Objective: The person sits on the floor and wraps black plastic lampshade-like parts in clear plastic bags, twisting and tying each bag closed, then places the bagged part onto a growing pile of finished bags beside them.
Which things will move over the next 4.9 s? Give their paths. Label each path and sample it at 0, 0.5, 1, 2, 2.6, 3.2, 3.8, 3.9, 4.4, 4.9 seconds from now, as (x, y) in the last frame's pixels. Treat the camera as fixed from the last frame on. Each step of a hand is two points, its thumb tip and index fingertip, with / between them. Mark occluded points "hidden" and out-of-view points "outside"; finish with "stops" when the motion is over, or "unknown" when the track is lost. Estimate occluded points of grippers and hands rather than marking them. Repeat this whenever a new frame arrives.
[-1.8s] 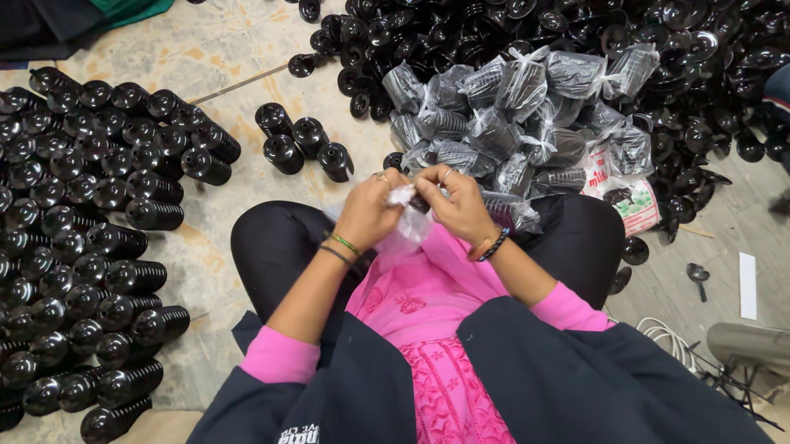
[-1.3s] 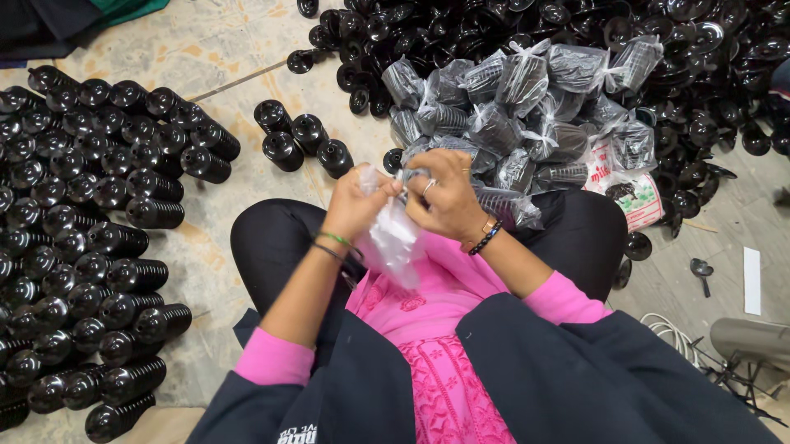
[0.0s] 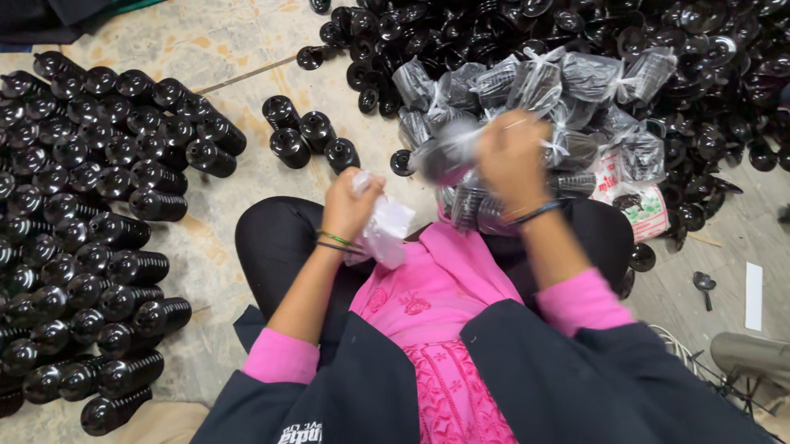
bagged stack of black plastic parts: (447, 152) (513, 172) stops
bunch of clear plastic bags: (383, 227) (332, 250) (359, 201) (351, 283) (367, 235) (388, 234) (367, 210) (385, 215) (395, 232) (389, 241)
stack of black plastic parts: (342, 155) (340, 158) hidden hidden hidden (403, 179) hidden hidden hidden hidden
clear plastic bag: hidden hidden hidden (401, 212) (398, 200) (403, 178) (407, 157) (418, 162) (409, 175) (401, 186)
left hand: (379, 182)/(371, 187) (306, 190)/(319, 186) (340, 146)/(336, 167) (343, 194)/(348, 215) (373, 182)/(373, 179) (365, 157)/(377, 158) (370, 141)/(378, 146) (390, 145)/(400, 154) (409, 178)/(394, 180) (399, 179)/(389, 180)
right hand: (488, 128)/(493, 125) (336, 178)/(330, 141) (375, 192)/(375, 162) (408, 164)/(410, 184) (407, 178)/(412, 180) (402, 181)/(410, 167) (435, 169)/(433, 167) (428, 182)/(414, 172) (411, 189)/(404, 175) (412, 192)/(415, 190)

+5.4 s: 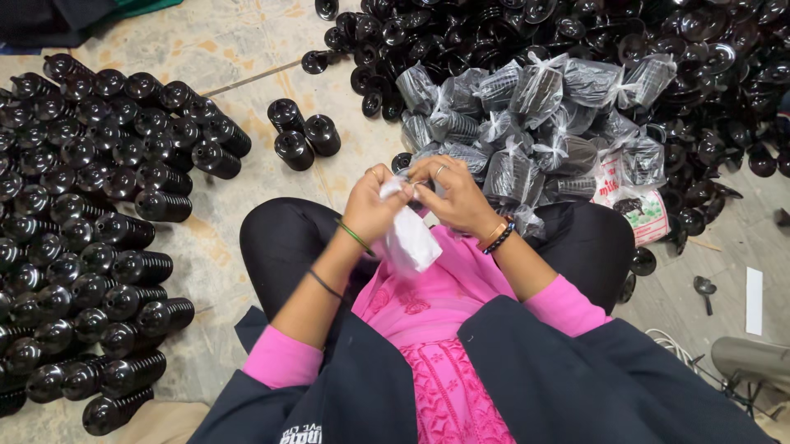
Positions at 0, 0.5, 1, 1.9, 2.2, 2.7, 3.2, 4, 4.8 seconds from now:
bunch of clear plastic bags: (407, 237) (386, 222) (397, 238) (333, 214) (397, 247) (405, 230) (315, 227) (368, 202) (377, 228)
stack of black plastic parts: hidden (405, 176) (422, 207) (417, 213) (416, 204) (433, 176) (560, 154) stops
clear plastic bag: (409, 185) (406, 176) (421, 202) (416, 207) (413, 199) (435, 173) (556, 151) stops
left hand: (408, 187)/(397, 185) (381, 175)/(366, 182) (414, 193)/(405, 190) (405, 198)/(406, 193) (401, 179)/(389, 180) (398, 182)/(392, 184) (278, 167)/(290, 167) (357, 169)/(350, 158) (371, 176)/(352, 194)
right hand: (417, 191)/(420, 185) (429, 171)/(435, 171) (422, 180)/(420, 181) (418, 195)/(420, 193) (416, 189)/(418, 184) (464, 162)/(472, 165) (332, 146)/(330, 109) (377, 180)/(377, 175) (393, 171)/(388, 169)

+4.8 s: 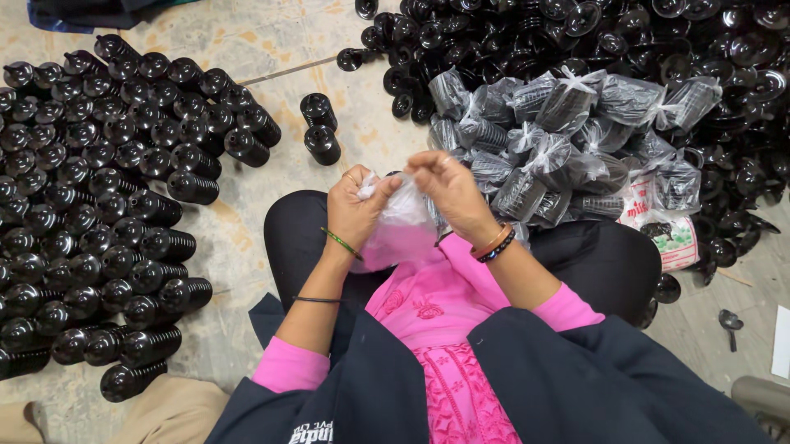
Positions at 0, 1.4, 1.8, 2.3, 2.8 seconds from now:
bunch of clear plastic bags: (397, 228) (400, 233) (407, 219) (396, 214) (370, 203)
stack of black plastic parts: hidden (403, 196) (403, 145) (434, 107) (444, 209)
clear plastic bag: (410, 201) (405, 199) (398, 141) (436, 100) (440, 162)
left hand: (397, 177)/(376, 193) (384, 191)/(378, 193) (377, 144)/(387, 139) (374, 135)/(388, 137) (413, 146)/(410, 149)
right hand: (420, 173)/(415, 171) (411, 182)/(416, 188) (423, 145)/(422, 146) (438, 151)/(438, 147) (465, 118)/(463, 108)

